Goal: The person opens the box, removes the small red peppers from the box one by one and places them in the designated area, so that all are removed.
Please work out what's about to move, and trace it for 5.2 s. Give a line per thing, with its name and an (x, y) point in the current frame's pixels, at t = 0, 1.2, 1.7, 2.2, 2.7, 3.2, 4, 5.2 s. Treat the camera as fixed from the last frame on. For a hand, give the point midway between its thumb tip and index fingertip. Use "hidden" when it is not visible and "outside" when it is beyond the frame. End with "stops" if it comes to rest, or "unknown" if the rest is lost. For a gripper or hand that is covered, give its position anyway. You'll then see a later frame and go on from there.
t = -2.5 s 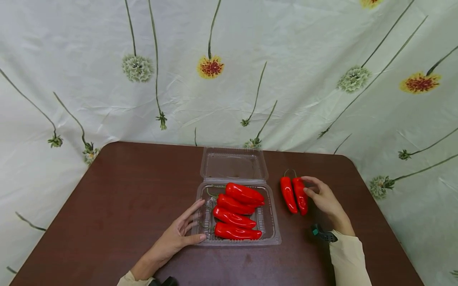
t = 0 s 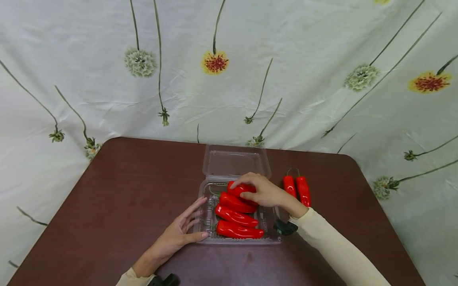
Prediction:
small red pepper: (244, 191) (249, 191) (272, 185) (292, 187) (308, 189) (320, 189) (319, 195) (317, 195)
right hand: (226, 191) (234, 193) (256, 181) (279, 177) (295, 179) (306, 180) (306, 185) (304, 184)

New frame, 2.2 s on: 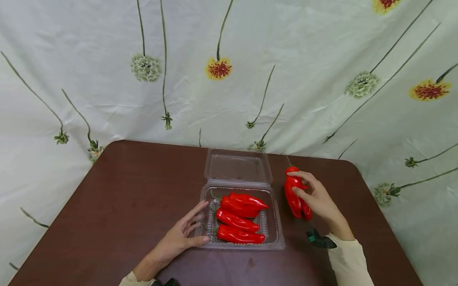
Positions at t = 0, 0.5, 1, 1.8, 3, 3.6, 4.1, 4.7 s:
small red pepper: (293, 191) (309, 193) (321, 194) (321, 199) stops
right hand: (281, 181) (296, 184) (307, 184) (307, 189) stops

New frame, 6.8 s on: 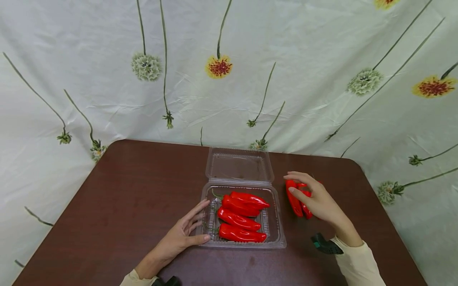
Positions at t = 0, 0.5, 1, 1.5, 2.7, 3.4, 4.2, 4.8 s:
small red pepper: (240, 207) (240, 207) (240, 207) (240, 205) (240, 205) (243, 206) (258, 200) (269, 195)
right hand: (277, 185) (252, 194) (234, 196) (223, 206) (223, 205) (227, 202) (240, 193) (252, 187)

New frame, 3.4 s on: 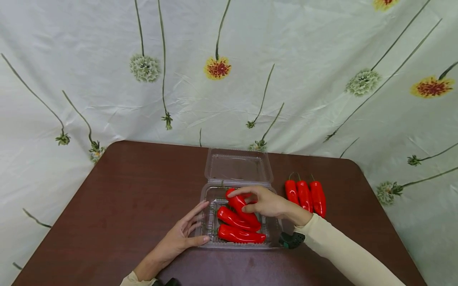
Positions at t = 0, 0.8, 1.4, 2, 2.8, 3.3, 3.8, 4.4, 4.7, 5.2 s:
small red pepper: (242, 207) (257, 200) (268, 196) (285, 194) (313, 186) (330, 190) (334, 196) (335, 199) stops
right hand: (226, 203) (239, 194) (251, 187) (267, 181) (300, 174) (318, 177) (323, 183) (322, 187) stops

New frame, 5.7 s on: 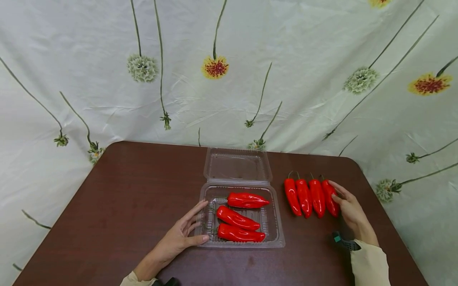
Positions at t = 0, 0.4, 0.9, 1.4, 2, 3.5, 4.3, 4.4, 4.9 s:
right hand: (320, 186) (325, 186) (327, 179) (314, 179) (288, 185) (228, 224) (223, 229) stops

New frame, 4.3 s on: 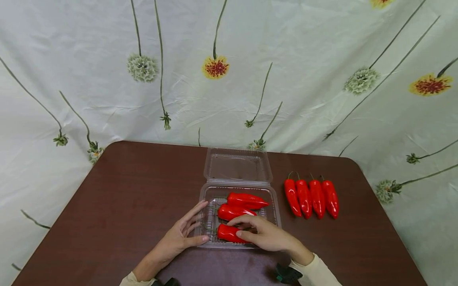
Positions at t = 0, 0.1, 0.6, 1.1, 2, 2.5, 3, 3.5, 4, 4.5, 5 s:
small red pepper: (238, 234) (238, 234) (238, 233) (238, 230) (248, 216) (269, 204) (310, 187) (342, 186) (350, 191) (349, 193) (347, 197)
right hand: (223, 230) (223, 229) (223, 229) (223, 225) (233, 211) (254, 197) (297, 178) (330, 174) (338, 178) (337, 182) (335, 187)

